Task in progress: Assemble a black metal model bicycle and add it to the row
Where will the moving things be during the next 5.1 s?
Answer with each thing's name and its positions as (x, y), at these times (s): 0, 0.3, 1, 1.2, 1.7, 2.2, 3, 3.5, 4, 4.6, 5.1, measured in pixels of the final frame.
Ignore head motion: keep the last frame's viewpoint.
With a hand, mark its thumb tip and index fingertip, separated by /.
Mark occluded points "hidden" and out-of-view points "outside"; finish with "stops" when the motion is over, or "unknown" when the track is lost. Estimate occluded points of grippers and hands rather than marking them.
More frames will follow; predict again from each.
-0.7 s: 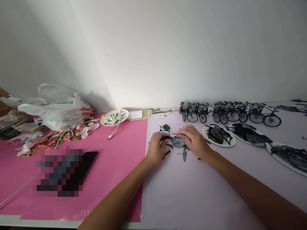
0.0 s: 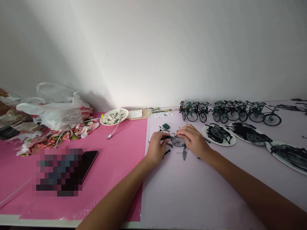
left hand: (167, 139)/(170, 136) (168, 139)/(171, 137) (168, 139)/(170, 137) (168, 139)/(170, 136) (167, 140)/(169, 137) (167, 140)/(170, 137) (163, 138)/(168, 137) (162, 138)/(168, 138) (164, 138)/(170, 137) (161, 139)/(167, 136) (164, 137)/(168, 134)
right hand: (181, 134)/(176, 137) (181, 133)/(176, 136) (181, 134)/(176, 137) (181, 134)/(175, 136) (178, 136)/(175, 137) (177, 137)/(178, 139) (177, 140)/(178, 141) (175, 139)/(180, 144) (176, 137)/(183, 145) (174, 141)/(176, 143) (176, 137)/(183, 144)

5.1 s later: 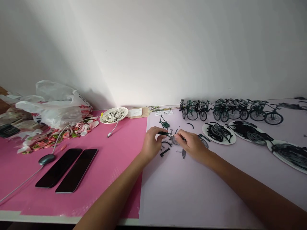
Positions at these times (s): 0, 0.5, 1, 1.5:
black model bicycle frame: (165, 132) (161, 129) (159, 128) (154, 128)
left hand: (163, 135)/(168, 133) (165, 129)/(163, 128) (164, 127)/(162, 133) (157, 130)/(158, 128)
right hand: (176, 135)/(182, 142) (180, 131)/(182, 137) (179, 131)/(181, 136) (172, 141)/(174, 142)

